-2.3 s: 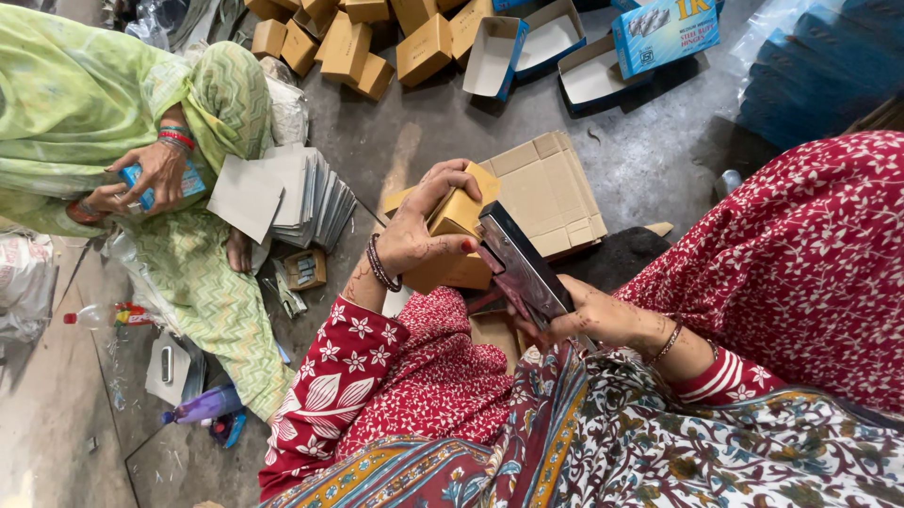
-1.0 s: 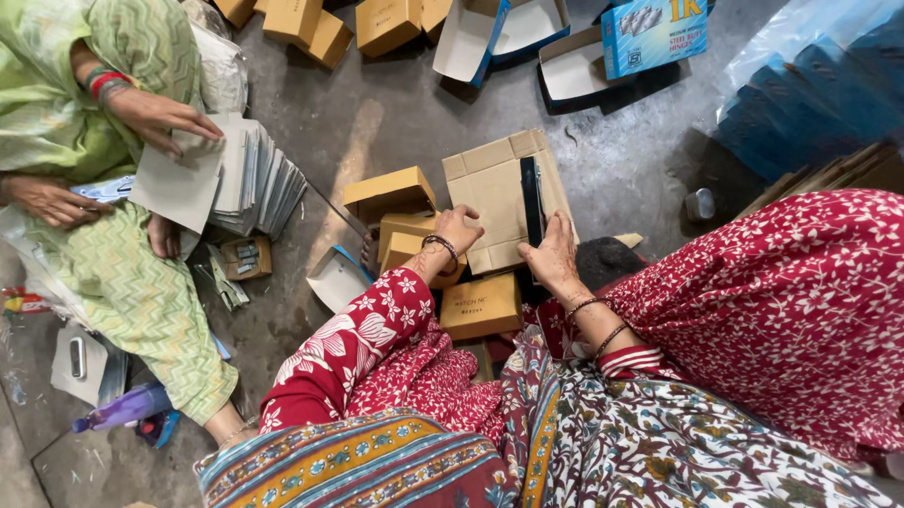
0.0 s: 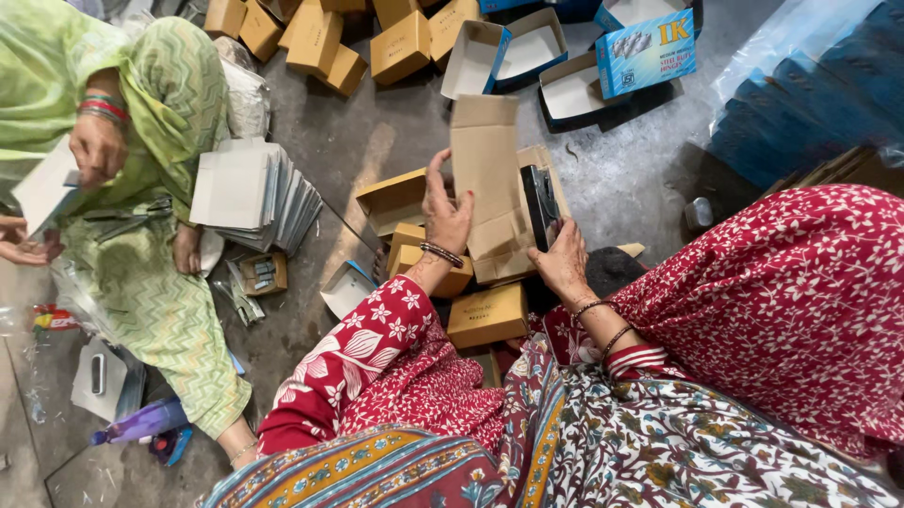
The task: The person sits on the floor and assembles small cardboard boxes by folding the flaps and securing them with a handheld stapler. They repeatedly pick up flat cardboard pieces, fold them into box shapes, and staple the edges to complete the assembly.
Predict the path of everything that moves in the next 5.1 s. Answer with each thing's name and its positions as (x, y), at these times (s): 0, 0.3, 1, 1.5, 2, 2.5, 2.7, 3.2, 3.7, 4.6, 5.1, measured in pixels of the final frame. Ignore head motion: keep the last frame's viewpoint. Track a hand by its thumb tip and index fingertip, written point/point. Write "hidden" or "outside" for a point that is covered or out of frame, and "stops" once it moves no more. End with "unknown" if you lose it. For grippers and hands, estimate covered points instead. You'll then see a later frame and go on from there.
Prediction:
black and steel stapler: (538, 206) (545, 230) hidden hidden hidden (556, 216) (556, 216) (539, 226) (527, 234) (562, 232) (563, 280)
yellow-brown cardboard box: (489, 188) (488, 214) (583, 317) (589, 321) (632, 335) (636, 357) (607, 362) (578, 390) (536, 425) (498, 427) (612, 455)
left hand: (468, 193)/(446, 153) (446, 205)/(431, 162) (494, 227)/(490, 193) (486, 228)/(509, 201) (564, 227)/(573, 189) (557, 254)/(577, 216) (533, 252)/(558, 226) (469, 239)/(492, 191) (454, 269)/(467, 200) (416, 246)/(444, 185) (475, 293)/(483, 225)
right hand: (531, 254)/(564, 218) (553, 224)/(562, 199) (597, 227)/(609, 188) (590, 244)/(588, 200) (571, 246)/(593, 212) (575, 250)/(584, 235) (578, 242)/(562, 226) (536, 271)/(566, 215) (555, 240)/(557, 221) (585, 270)/(529, 250) (593, 338)/(542, 312)

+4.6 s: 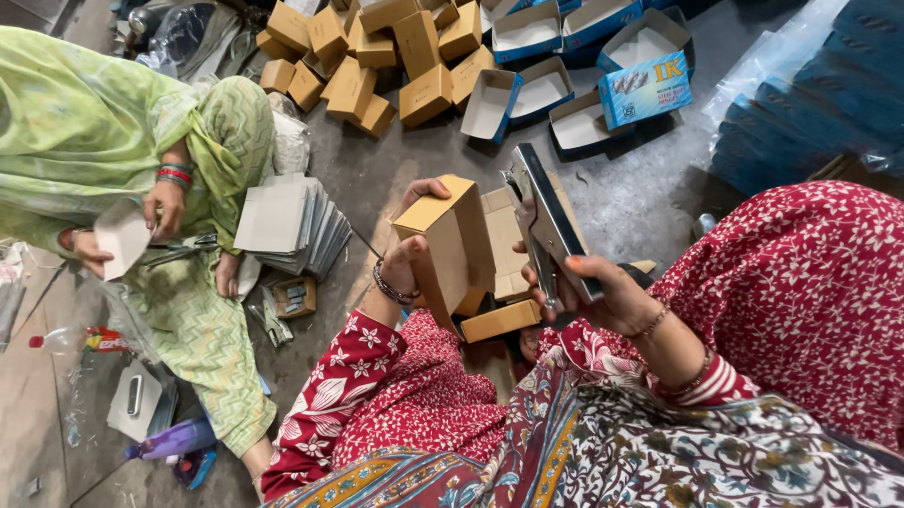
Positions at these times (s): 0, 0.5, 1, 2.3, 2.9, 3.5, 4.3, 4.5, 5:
black and steel stapler: (551, 229) (560, 269) (552, 281) (543, 243) (553, 227) stops
yellow-brown cardboard box: (449, 251) (466, 254) (483, 257) (493, 206) (534, 207) (527, 278) (512, 292) (519, 291) (506, 279)
left hand: (421, 240)/(444, 194) (476, 284)/(481, 228) (499, 303)/(499, 241) (491, 253)/(452, 164) (490, 267)/(462, 171) (504, 260)/(534, 219) (500, 251)/(517, 217) (519, 242)/(522, 220) (481, 229)/(517, 238)
right hand: (575, 261)/(526, 252) (588, 322)/(542, 308) (556, 340)/(542, 333) (529, 289)/(562, 235) (613, 201)/(573, 205) (561, 248)/(538, 245) (526, 265)/(544, 256) (547, 244)/(560, 244) (544, 236)/(560, 213)

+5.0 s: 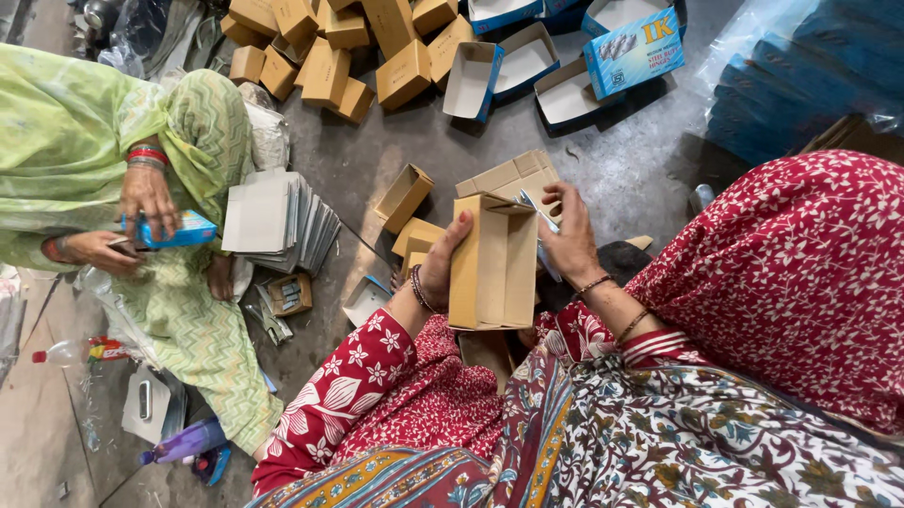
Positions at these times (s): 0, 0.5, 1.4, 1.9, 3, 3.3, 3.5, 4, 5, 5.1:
black and steel stapler: (540, 213) (520, 220) (521, 252) (520, 262) (508, 283) (559, 209) (526, 181) (524, 185) (533, 203) (534, 209)
yellow-brown cardboard box: (493, 262) (396, 294) (414, 244) (434, 251) (438, 250) (458, 298) (462, 314) stops
yellow-brown cardboard box: (511, 183) (511, 183) (511, 183) (511, 183) (511, 183) (511, 183) (511, 183) (419, 170) (336, 217) (338, 233)
left hand: (463, 214)/(502, 220) (420, 238)/(453, 200) (424, 256)/(441, 211) (450, 280)/(459, 229) (465, 248)/(455, 213) (481, 238)/(471, 247) (483, 242)/(475, 232) (495, 240)/(482, 229) (417, 217)/(377, 167) (425, 222)/(393, 170)
right hand: (531, 215)/(546, 190) (521, 249)/(545, 221) (559, 301)/(503, 282) (553, 319)/(514, 299) (527, 335)/(504, 311) (538, 248)/(543, 229) (522, 228)/(536, 200) (524, 232)/(544, 205) (527, 223)/(549, 195) (538, 197)/(541, 182)

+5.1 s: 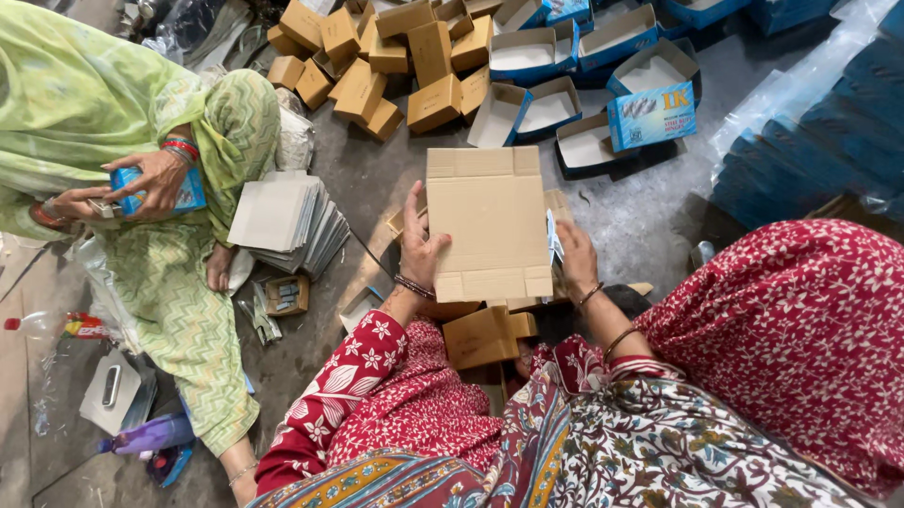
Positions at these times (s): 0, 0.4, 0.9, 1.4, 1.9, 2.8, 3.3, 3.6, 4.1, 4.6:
black and steel stapler: (554, 240) (554, 236) (554, 230) (554, 223) (554, 223) (560, 238) (557, 283) (558, 284) (544, 292) (534, 323)
yellow-brown cardboard box: (489, 224) (560, 255) (575, 255) (613, 254) (583, 259) (490, 249) (540, 246) (559, 246) (576, 244) (559, 240)
left hand: (447, 238)/(424, 184) (474, 230)/(473, 201) (520, 225)/(515, 206) (518, 227)/(525, 200) (494, 236)/(520, 224) (453, 254)/(465, 208) (485, 282)/(490, 231) (495, 294)/(496, 239) (509, 307)/(508, 250) (497, 291)/(497, 242)
right hand: (556, 230)/(559, 216) (569, 221)/(576, 195) (556, 244)/(563, 210) (544, 236)/(553, 232) (549, 236)/(551, 223) (593, 278)/(537, 257) (578, 329)/(536, 330) (570, 330)/(535, 323) (544, 343)/(536, 338) (558, 392)/(516, 354)

